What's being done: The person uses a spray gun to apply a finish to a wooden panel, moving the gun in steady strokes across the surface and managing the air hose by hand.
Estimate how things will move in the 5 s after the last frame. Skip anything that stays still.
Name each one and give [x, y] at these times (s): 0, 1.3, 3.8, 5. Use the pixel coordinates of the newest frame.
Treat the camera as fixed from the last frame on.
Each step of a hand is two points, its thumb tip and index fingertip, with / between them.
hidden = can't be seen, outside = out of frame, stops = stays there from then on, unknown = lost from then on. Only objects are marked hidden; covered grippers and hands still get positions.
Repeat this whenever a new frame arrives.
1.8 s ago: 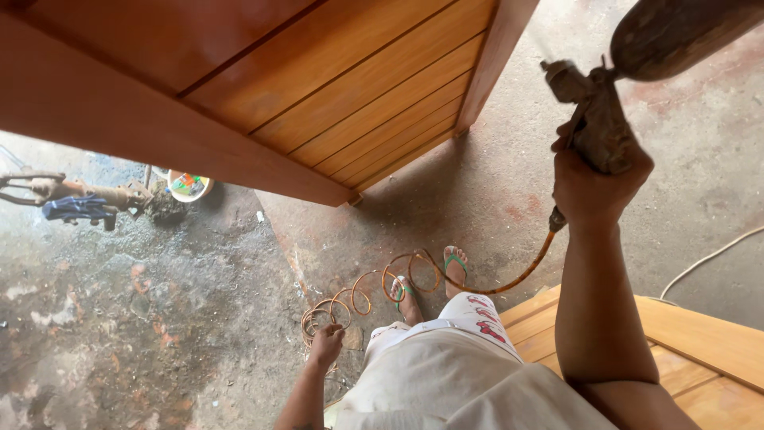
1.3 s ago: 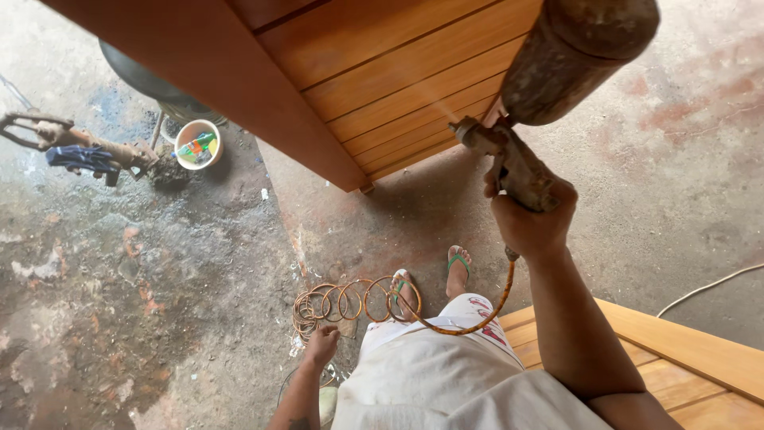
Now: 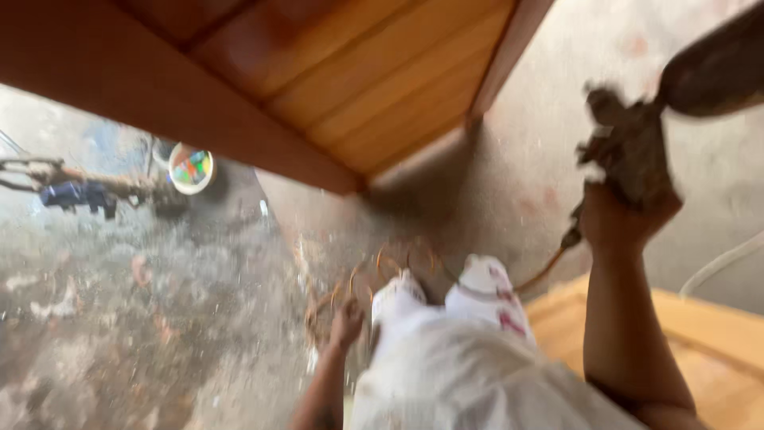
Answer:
metal spray gun with cup: [635, 137] [526, 166] hidden [454, 196]
orange coiled air hose: [412, 248] [415, 210] [411, 204] [373, 247]
left hand: [371, 312]/[362, 299] [392, 260]/[392, 255] [393, 258]/[394, 255] [386, 251]/[389, 251]
right hand: [595, 181]/[627, 125] [534, 139]/[539, 122] unknown

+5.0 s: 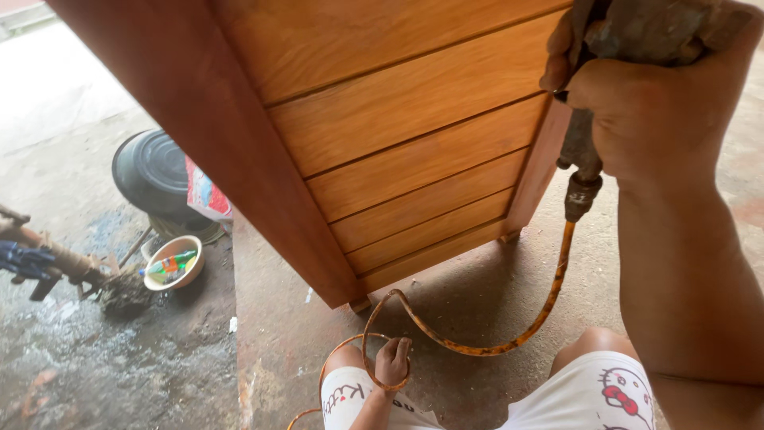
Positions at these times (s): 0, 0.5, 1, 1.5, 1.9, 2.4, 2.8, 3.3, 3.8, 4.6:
metal spray gun with cup: [639, 30] [721, 103] [763, 44] [661, 43] [549, 37] [623, 54] [757, 56] hidden hidden [622, 70]
orange coiled air hose: [396, 293] [458, 260] [463, 239] [412, 270] [373, 297] [408, 298] [448, 290] [506, 255] [446, 245] [415, 289]
left hand: [405, 339]/[408, 342] [409, 334]/[412, 341] [410, 335]/[413, 342] [408, 335]/[413, 341] [405, 337]/[409, 346] [401, 336]/[409, 343] [404, 335]/[410, 342] [410, 336]/[415, 338] [396, 370]/[392, 349] [397, 387]/[389, 370]
right hand: [583, 83]/[612, 64] [729, 54]/[744, 33] [714, 58]/[749, 36] [607, 88]/[650, 40] [509, 97]/[506, 59] [551, 66]/[555, 17] [640, 47]/outside unknown

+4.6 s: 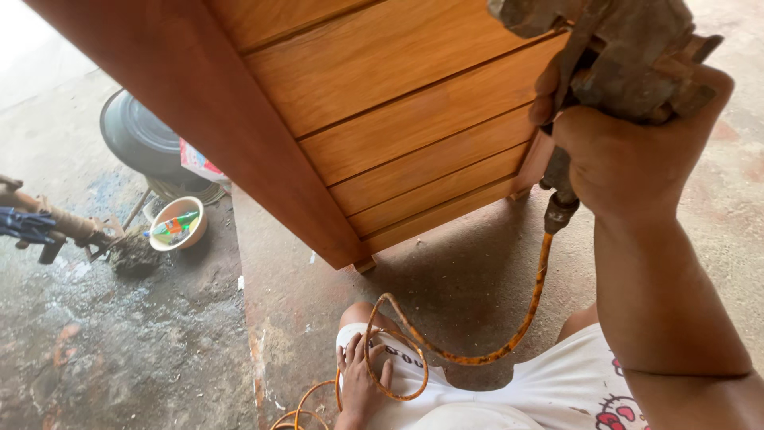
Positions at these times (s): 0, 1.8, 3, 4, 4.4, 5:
metal spray gun with cup: [633, 48] [717, 132] [596, 36] outside outside [568, 56]
orange coiled air hose: [387, 296] [480, 223] [397, 294] [486, 229] [452, 259] [388, 309]
right hand: [576, 117]/[621, 63] outside [552, 106]/[545, 68] outside [706, 68]/[751, 9] [532, 140]/[522, 105]

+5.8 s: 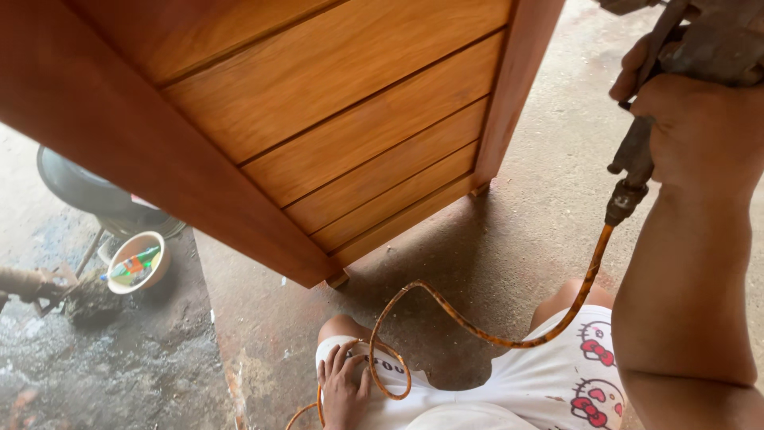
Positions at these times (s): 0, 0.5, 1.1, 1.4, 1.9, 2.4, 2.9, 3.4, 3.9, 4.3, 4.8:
metal spray gun with cup: [710, 42] [705, 35] [553, 79] [451, 109] [527, 79] [700, 51] [636, 136] [578, 94] [462, 77] [628, 118] [684, 90]
orange coiled air hose: [417, 283] [422, 256] [368, 314] [333, 347] [359, 314] [424, 256] [428, 243] [385, 318] [320, 318] [406, 283] [451, 243]
right hand: [642, 96]/[652, 48] [650, 82]/[670, 30] [516, 146]/[509, 111] [436, 180]/[419, 153] [498, 142]/[496, 107] [637, 96]/[685, 51] [632, 132]/[661, 80] [567, 189]/[523, 128] [436, 137]/[420, 120] [601, 75]/[583, 49] [674, 56]/[693, 17]

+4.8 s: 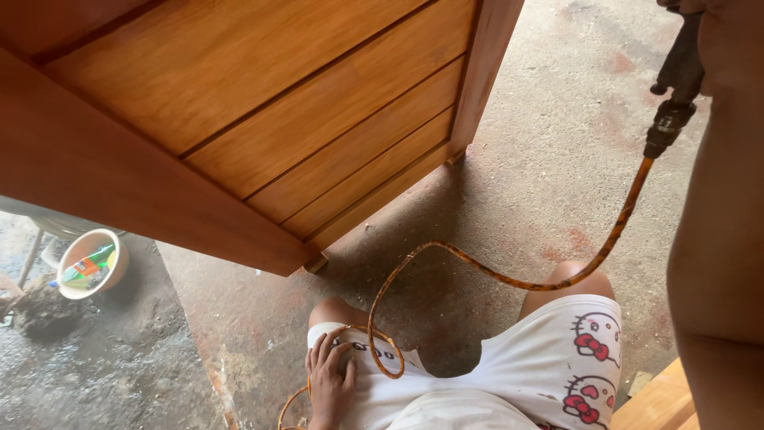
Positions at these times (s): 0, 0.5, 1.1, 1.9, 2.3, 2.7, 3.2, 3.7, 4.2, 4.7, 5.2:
metal spray gun with cup: [683, 66] [654, 39] [555, 95] [523, 107] [668, 44] [658, 96] [614, 75] [508, 142] [458, 161] [628, 91] [647, 76]
orange coiled air hose: [434, 244] [404, 239] [388, 299] [348, 341] [394, 283] [404, 244] [402, 256] [373, 317] [355, 328] [416, 274] [425, 246]
right hand: [672, 25]/outside [603, 70]/[656, 49] [527, 150]/[521, 142] [493, 176]/[486, 117] [622, 123]/[625, 78] [606, 99]/[663, 84] [569, 114]/[627, 96] [485, 189]/[477, 155] [450, 208]/[434, 179] [583, 142]/[591, 109] [600, 115]/[652, 96]

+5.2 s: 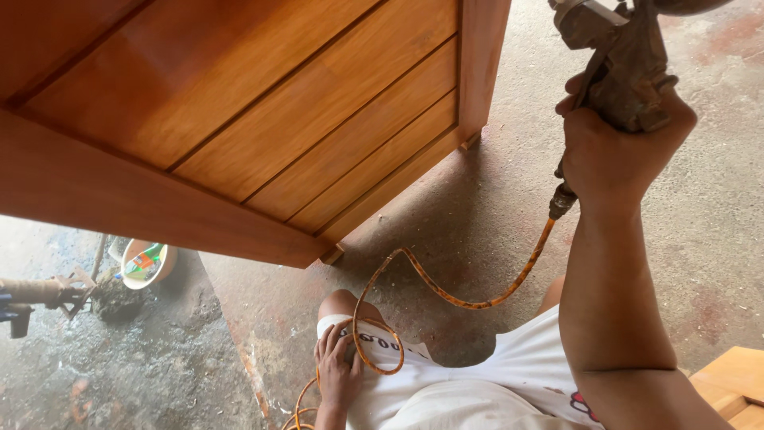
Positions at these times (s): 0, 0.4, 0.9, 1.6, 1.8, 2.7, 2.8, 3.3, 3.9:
metal spray gun with cup: [633, 60] [527, 119] [385, 191] [559, 109] [618, 87] [469, 162] [429, 178] [415, 182] [592, 100]
orange coiled air hose: [402, 250] [373, 294] [313, 343] [376, 289] [394, 272] [353, 308] [335, 317] [332, 315] [393, 268]
right hand: [584, 106]/[638, 83] [503, 164]/[501, 146] [386, 230]/[360, 200] [524, 162]/[523, 129] [569, 136]/[583, 109] [461, 202]/[446, 171] [428, 221]/[407, 177] [417, 222]/[394, 179] [554, 140]/[563, 111]

